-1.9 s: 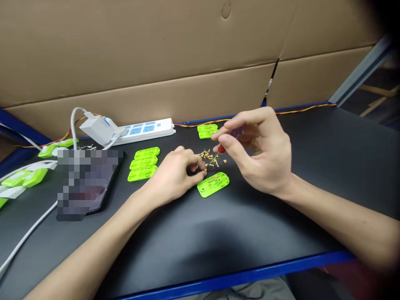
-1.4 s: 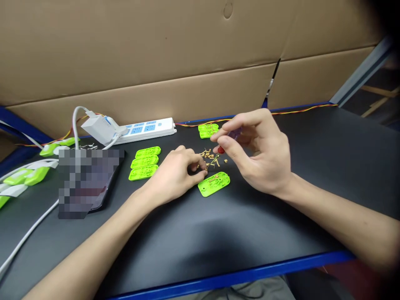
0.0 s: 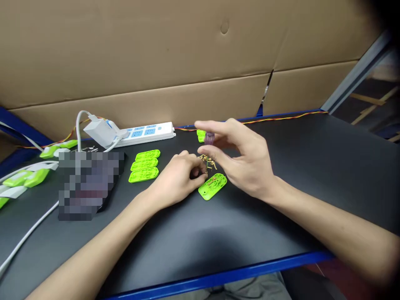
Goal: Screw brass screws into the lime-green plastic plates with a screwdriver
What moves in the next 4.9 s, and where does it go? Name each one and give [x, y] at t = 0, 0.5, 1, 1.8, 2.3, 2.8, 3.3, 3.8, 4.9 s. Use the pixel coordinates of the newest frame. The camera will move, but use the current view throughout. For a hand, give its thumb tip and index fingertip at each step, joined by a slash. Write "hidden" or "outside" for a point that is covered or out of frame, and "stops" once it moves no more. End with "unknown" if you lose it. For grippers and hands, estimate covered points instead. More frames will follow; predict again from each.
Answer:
small brass screw: hidden hidden hidden [199, 167] [198, 167] [195, 169] [202, 177] [203, 178] [197, 179]
left hand: [206, 175]/[202, 178] [207, 174]/[204, 178] [210, 176]/[207, 177] [196, 169]/[196, 170] [195, 168]/[193, 170] [190, 169]/[189, 172] [196, 175]/[193, 179] [198, 176]/[203, 178] [195, 176]/[202, 179]
right hand: [205, 148]/[196, 126] [206, 147]/[194, 127] [215, 146]/[197, 122] stops

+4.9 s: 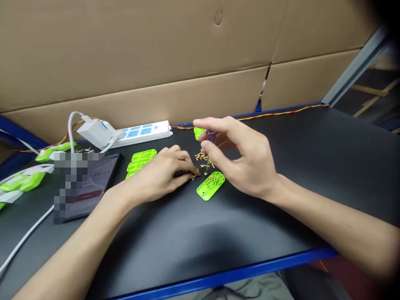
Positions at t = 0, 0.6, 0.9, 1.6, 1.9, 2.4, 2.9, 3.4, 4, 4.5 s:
small brass screw: [194, 178] [203, 175] stops
left hand: [193, 175]/[200, 177] [200, 173]/[200, 175] [200, 173]/[199, 175] [203, 172]/[202, 173] [206, 174]/[203, 174] [205, 174]/[202, 175] [205, 173]/[202, 175] [204, 174]/[203, 174] [204, 174]/[203, 175] [202, 172]/[202, 173]
right hand: [209, 145]/[193, 126] [211, 145]/[196, 126] [211, 144]/[197, 124] [210, 143]/[195, 123] [208, 143]/[196, 121] [202, 143]/[190, 112] [196, 149]/[185, 126] [208, 141]/[188, 117] [200, 146]/[190, 123] [199, 146]/[187, 125]

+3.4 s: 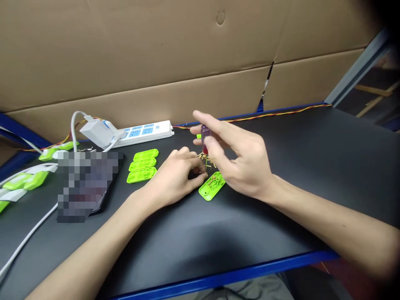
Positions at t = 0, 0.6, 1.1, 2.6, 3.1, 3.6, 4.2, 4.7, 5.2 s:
right hand: [210, 141]/[190, 117] [202, 146]/[193, 122] [201, 146]/[189, 125] [206, 142]/[187, 121] [206, 142]/[188, 118] [205, 142]/[188, 118] [206, 142]/[188, 116] [208, 143]/[190, 118] [202, 144]/[190, 126]

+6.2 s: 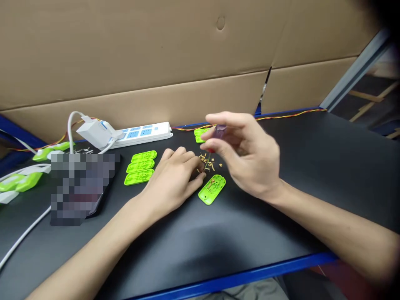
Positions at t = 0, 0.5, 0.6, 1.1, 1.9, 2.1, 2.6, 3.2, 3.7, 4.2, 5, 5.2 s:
screwdriver with purple and red handle: [214, 145] [234, 129] [233, 129] [232, 131] [231, 131] [231, 132] [232, 132] [231, 133] [233, 133] [236, 126] [236, 122] [236, 123]
lime-green plastic plate: [212, 189] [215, 188] [215, 188] [216, 186] [217, 188] [218, 188] [214, 184] [214, 181] [214, 183] [204, 163] [207, 139] [207, 142]
left hand: [205, 173]/[199, 174] [223, 186]/[215, 186] [223, 185]/[215, 186] [224, 184]/[217, 185] [225, 184]/[218, 184] [229, 191]/[221, 182] [218, 188]/[217, 186] [220, 187]/[216, 187] [219, 189]/[214, 190] [209, 167]/[207, 158] [209, 143]/[205, 141] [201, 140]/[198, 137]
right hand: [215, 139]/[212, 116] [236, 114]/[239, 100] [236, 114]/[238, 101] [233, 117]/[235, 103] [231, 119]/[234, 104] [231, 119]/[234, 105] [232, 119]/[233, 105] [229, 120]/[231, 106] [232, 119]/[232, 105] [232, 121]/[230, 110] stops

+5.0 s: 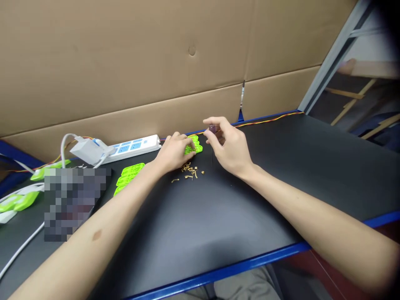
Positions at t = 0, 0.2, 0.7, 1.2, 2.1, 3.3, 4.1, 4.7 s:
screwdriver with purple and red handle: [212, 134] [213, 134] [210, 135] [209, 139] [200, 147] [189, 158] [197, 152] [198, 149]
lime-green plastic plate: [121, 190] [121, 190] [121, 190] [148, 198] [191, 201] stops
left hand: [195, 152]/[193, 150] [187, 150]/[185, 148] [141, 177]/[135, 177] [164, 196]/[163, 196] [179, 171]/[179, 173] [190, 182]/[189, 181] [182, 183]/[187, 181] [181, 187]/[183, 190]
right hand: [208, 133]/[204, 124] [208, 133]/[204, 124] [206, 134]/[202, 128] [206, 137]/[201, 126] [202, 143]/[195, 130] [191, 156]/[183, 140] [198, 148]/[192, 134] [198, 146]/[195, 136]

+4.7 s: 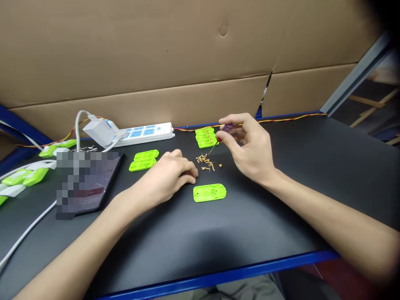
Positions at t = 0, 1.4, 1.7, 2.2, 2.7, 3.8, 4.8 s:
screwdriver with purple and red handle: [221, 138] [215, 148] [214, 150] [213, 150] [211, 151] [201, 149] [202, 150]
right hand: [220, 135]/[220, 124] [217, 143]/[217, 127] [216, 144]/[216, 128] [215, 145]/[213, 130] [214, 147]/[212, 131] [201, 150]/[190, 129] [202, 152]/[194, 130]

